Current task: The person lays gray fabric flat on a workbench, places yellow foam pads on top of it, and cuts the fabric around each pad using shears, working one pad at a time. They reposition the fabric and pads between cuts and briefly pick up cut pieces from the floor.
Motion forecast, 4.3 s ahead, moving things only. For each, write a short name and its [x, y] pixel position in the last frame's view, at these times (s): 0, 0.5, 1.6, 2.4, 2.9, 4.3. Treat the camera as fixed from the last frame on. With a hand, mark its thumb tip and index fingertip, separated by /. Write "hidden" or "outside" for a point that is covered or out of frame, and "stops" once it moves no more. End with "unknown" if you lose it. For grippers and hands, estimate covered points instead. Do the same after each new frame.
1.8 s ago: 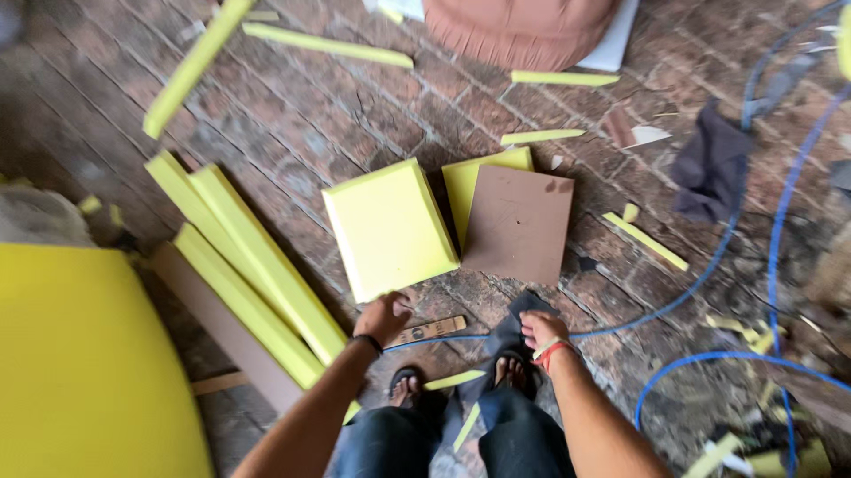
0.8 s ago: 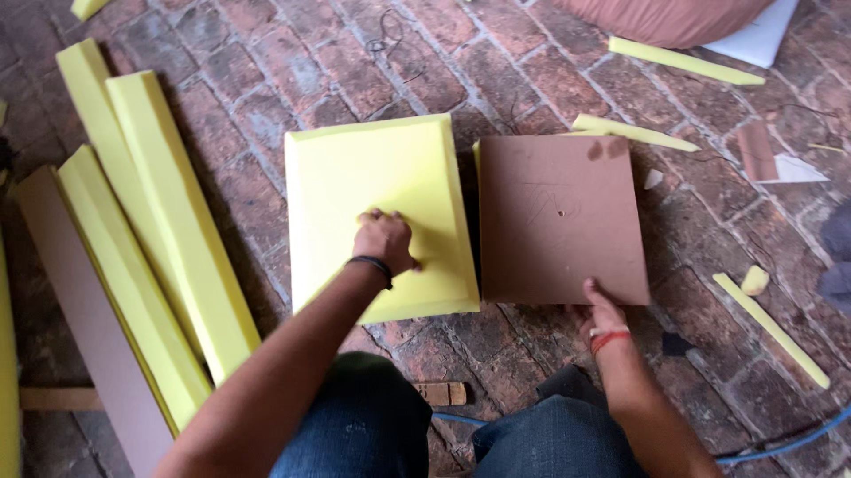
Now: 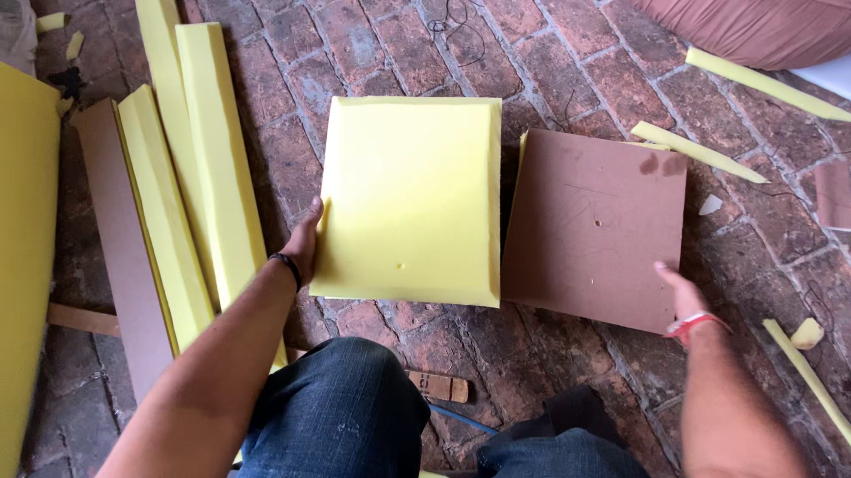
stack of yellow foam pads: [410, 199] [412, 189] [525, 266] hidden hidden hidden
yellow foam pad with brown board backing: [596, 228] [601, 233] [734, 172] hidden hidden hidden
left hand: [321, 197]/[336, 220] [309, 194]/[344, 209] [478, 294]/[503, 271] unknown
right hand: [655, 263]/[675, 282] [697, 251]/[671, 286] [708, 328]/[740, 290] unknown

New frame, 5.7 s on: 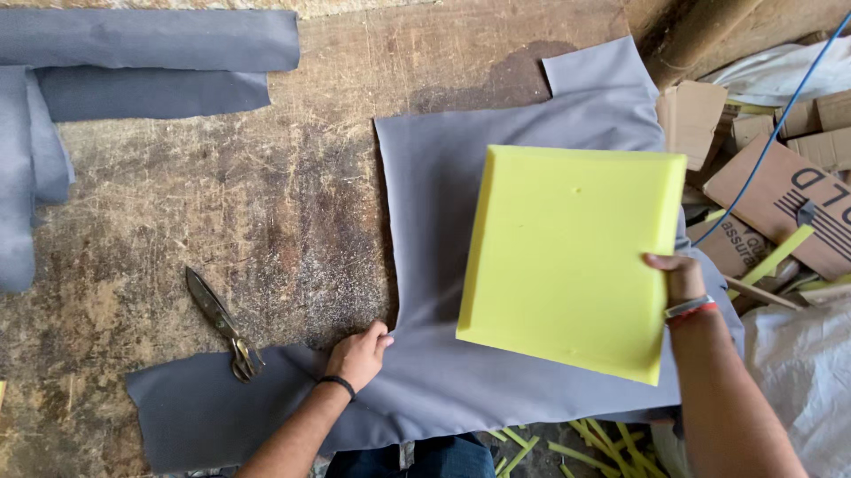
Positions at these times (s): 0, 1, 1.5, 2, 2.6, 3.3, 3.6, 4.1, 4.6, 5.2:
yellow foam pad with brown board backing: [572, 259] [491, 223] [491, 223] [491, 223] [484, 209] [482, 200] [493, 215] stops
large gray fabric sheet: [445, 299] [590, 254] [602, 252] [601, 239] [584, 222] [562, 301] [562, 301] [562, 301] [562, 301] [556, 328]
large metal shears: [223, 325] [223, 325] [223, 325] [223, 325] [223, 325] [223, 325] [223, 325] [227, 317] [299, 369] [337, 372]
left hand: [389, 336]/[382, 332] [388, 166]/[388, 143] [387, 178]/[385, 155] [378, 175]/[354, 149] [371, 146]/[361, 143] [430, 219]/[401, 192] [415, 244]/[395, 215] [257, 311]/[246, 308] [354, 343]/[358, 342] [326, 366]/[323, 370]
right hand: [649, 258]/[629, 242] [579, 101]/[577, 61] [564, 97]/[563, 76] [547, 51]/[577, 16] [543, 226]/[561, 222] [539, 216]/[549, 205] [539, 208]/[558, 190] [396, 341]/[394, 334] [317, 408]/[307, 384] [352, 335]/[334, 349]

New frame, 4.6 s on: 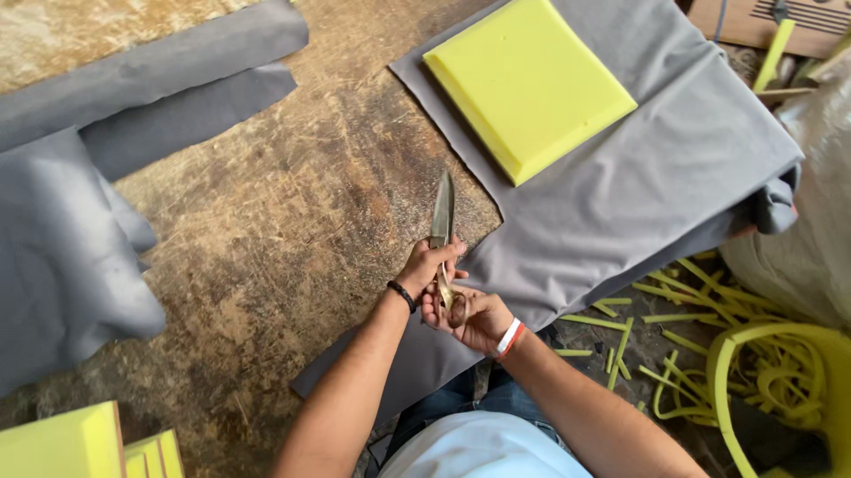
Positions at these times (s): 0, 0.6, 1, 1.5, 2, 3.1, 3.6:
large gray fabric sheet: [612, 179] [605, 196] [602, 201] [604, 195] [604, 197] [606, 158] [601, 154]
large metal shears: [444, 250] [467, 256] [494, 237] [526, 216] [561, 200] [633, 156] [668, 143]
left hand: [459, 246]/[459, 249] [430, 301]/[428, 308] [435, 312]/[435, 318] [429, 309]/[427, 317] [423, 305]/[422, 314] [424, 271]/[418, 285] [561, 175]/[529, 110]
right hand: [459, 306]/[438, 294] [450, 248]/[436, 272] [465, 222]/[456, 245] [502, 202]/[489, 227] [529, 190]/[520, 212] [582, 170]/[576, 193] [636, 184]/[640, 203]

